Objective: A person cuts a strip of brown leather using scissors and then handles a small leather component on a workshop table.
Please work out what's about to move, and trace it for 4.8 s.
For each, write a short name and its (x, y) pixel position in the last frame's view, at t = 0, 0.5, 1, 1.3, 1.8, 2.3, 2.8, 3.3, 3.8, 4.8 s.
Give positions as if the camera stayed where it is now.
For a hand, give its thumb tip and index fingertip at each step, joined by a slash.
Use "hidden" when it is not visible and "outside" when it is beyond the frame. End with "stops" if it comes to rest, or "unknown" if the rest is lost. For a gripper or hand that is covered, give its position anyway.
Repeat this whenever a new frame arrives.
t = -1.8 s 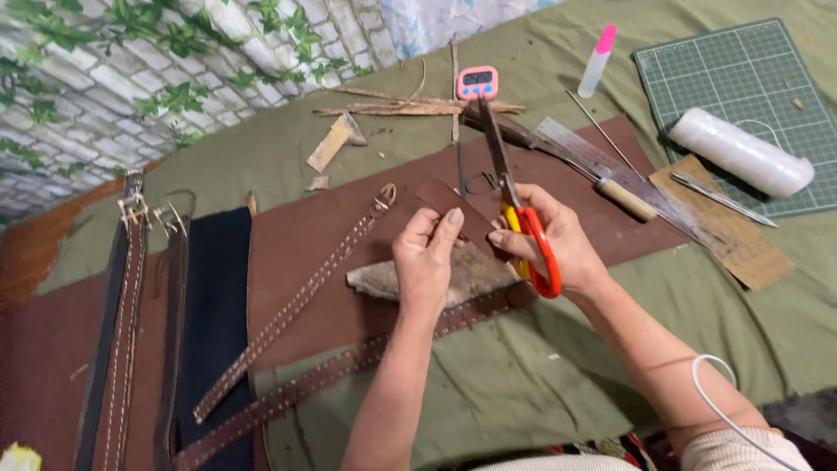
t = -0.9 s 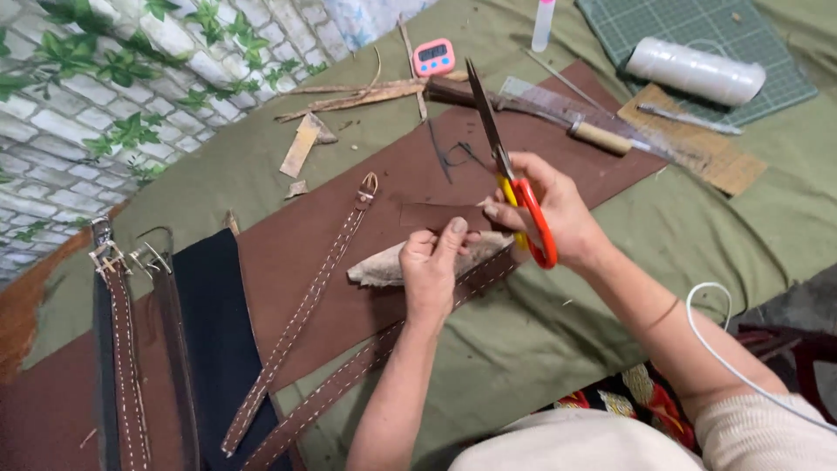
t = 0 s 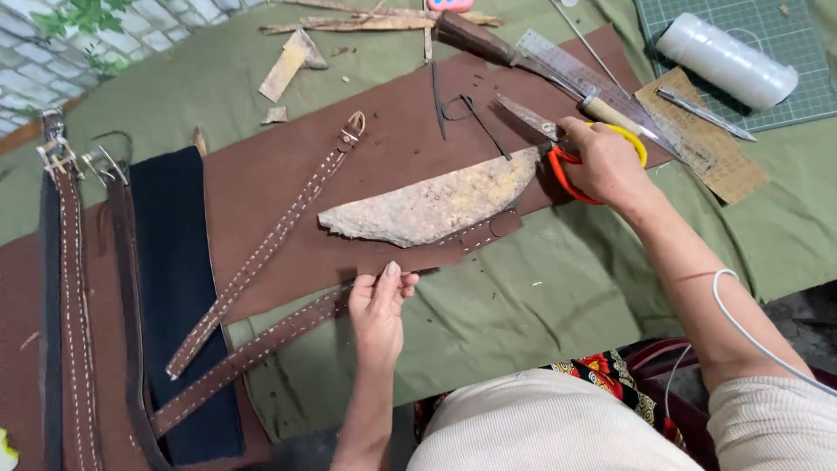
small brown leather strip: (409, 258) (475, 243) (539, 191) (533, 195) (536, 192) (529, 195) (529, 196) (522, 198) (536, 206) (514, 209)
left hand: (393, 267)/(394, 270) (462, 240)/(459, 250) (496, 220)/(493, 205) (499, 229)/(492, 213) (505, 227)/(498, 215) (499, 220)/(493, 211) (500, 224)/(499, 217) (503, 220)/(502, 215) (501, 220)/(501, 213) (498, 221)/(494, 209)
right hand: (567, 166)/(561, 125) (548, 187)/(540, 166) (543, 200)/(538, 196) (535, 207)/(530, 202) (538, 205)/(535, 197) (519, 224)/(523, 204) (518, 225)/(521, 205) (528, 219)/(529, 194) (550, 209)/(535, 190) (522, 216)/(513, 209)

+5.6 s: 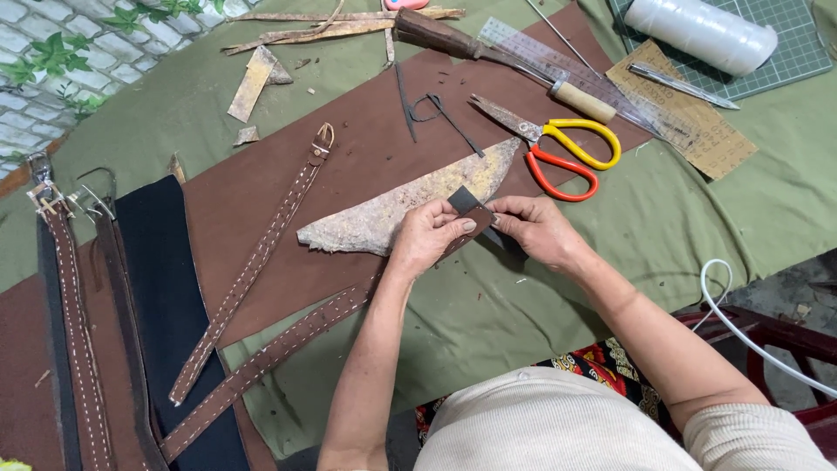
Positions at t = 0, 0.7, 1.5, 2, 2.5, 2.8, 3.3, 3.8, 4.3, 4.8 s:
right hand: (492, 222)/(484, 216) (487, 222)/(480, 218) (505, 240)/(490, 223) (488, 236)/(486, 223) (487, 226)/(492, 219) (487, 232)/(492, 225) (492, 233)/(498, 227) (486, 221)/(492, 215) (486, 220)/(495, 216) (483, 224)/(486, 215)

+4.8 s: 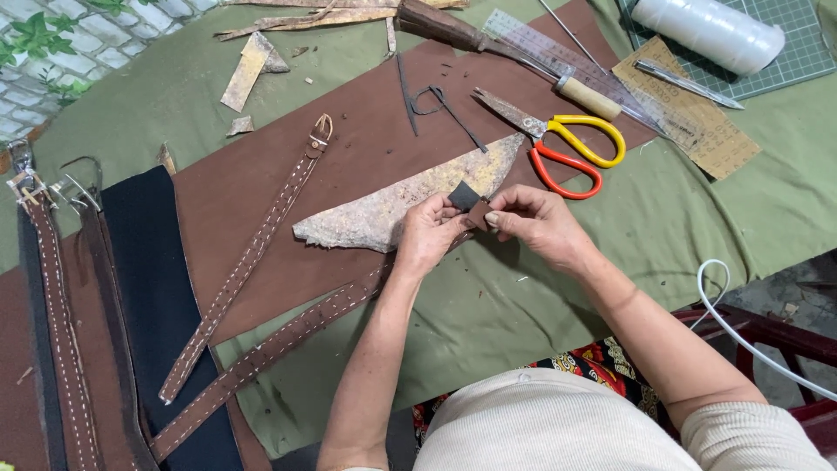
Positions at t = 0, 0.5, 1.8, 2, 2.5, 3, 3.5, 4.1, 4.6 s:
right hand: (487, 222)/(490, 212) (491, 216)/(500, 219) (486, 209)/(492, 199) (473, 205)/(476, 197) (468, 194)/(472, 186) (480, 180)/(480, 172) (500, 225)/(496, 211) (500, 227)/(494, 212) (498, 236)/(493, 222)

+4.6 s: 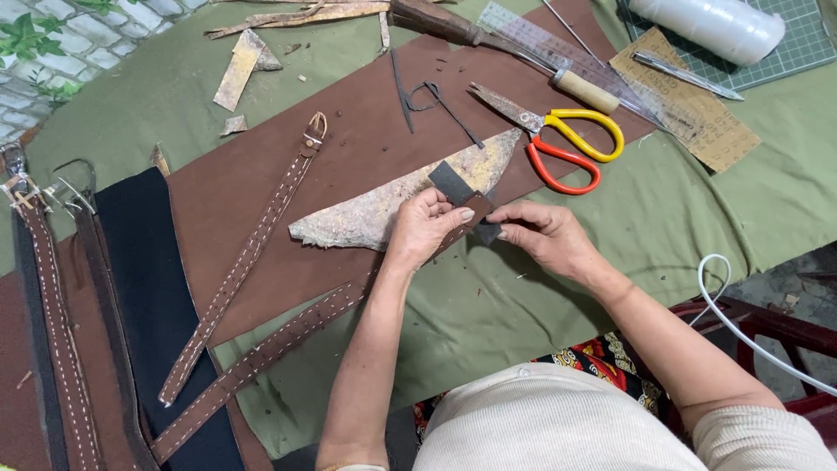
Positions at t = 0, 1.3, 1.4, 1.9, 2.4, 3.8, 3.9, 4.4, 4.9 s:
left hand: (467, 214)/(451, 209) (473, 214)/(459, 208) (475, 211)/(462, 206) (475, 216)/(470, 201) (470, 211)/(465, 194) (473, 214)/(471, 198) stops
right hand: (495, 232)/(490, 218) (481, 214)/(488, 191) (484, 198)/(482, 176) (465, 205)/(460, 194) (482, 227)/(479, 215) (493, 210)/(491, 195) (487, 213)/(488, 194) (485, 216)/(488, 195) (489, 204)/(486, 198)

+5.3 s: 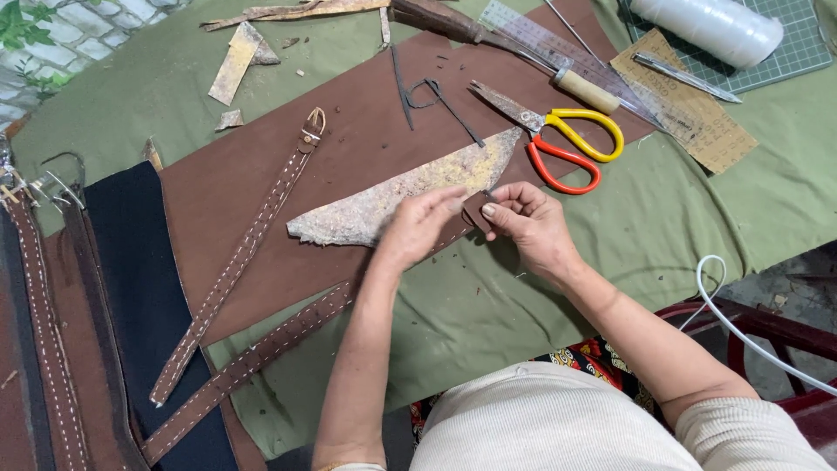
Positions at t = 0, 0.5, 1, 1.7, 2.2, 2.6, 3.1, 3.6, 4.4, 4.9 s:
left hand: (458, 203)/(467, 186) (457, 220)/(458, 196) (460, 215)/(454, 204) (466, 214)/(458, 198) (466, 211)/(459, 199) (439, 209)/(437, 205) (463, 219)/(460, 215) (462, 219)/(460, 219) (476, 214)/(476, 190) (469, 207)/(466, 180)

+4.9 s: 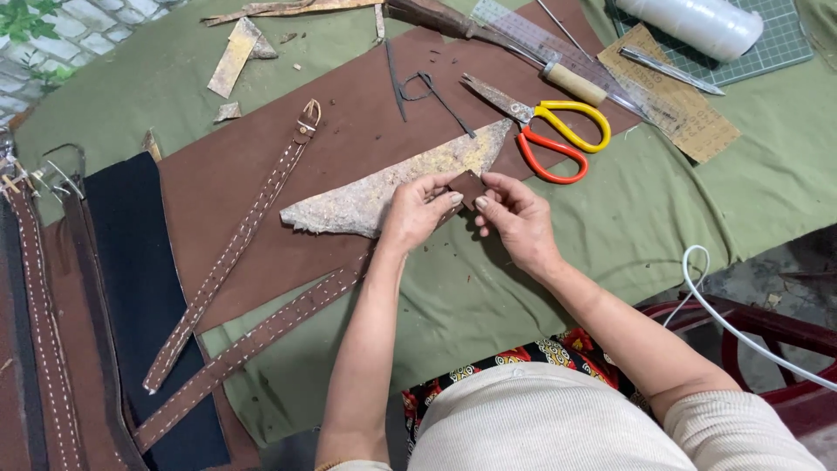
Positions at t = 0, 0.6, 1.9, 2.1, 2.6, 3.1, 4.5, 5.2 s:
long brown stitched leather belt: (301, 306) (295, 312) (292, 322) (291, 323) (290, 321) (291, 322) (296, 313) (300, 300)
right hand: (479, 201)/(483, 176) (478, 199)/(482, 177) (479, 205)/(483, 180) (479, 204)/(483, 179) (480, 204)/(484, 179) (480, 205)/(483, 181) (471, 208)/(468, 182) (470, 186)/(471, 185)

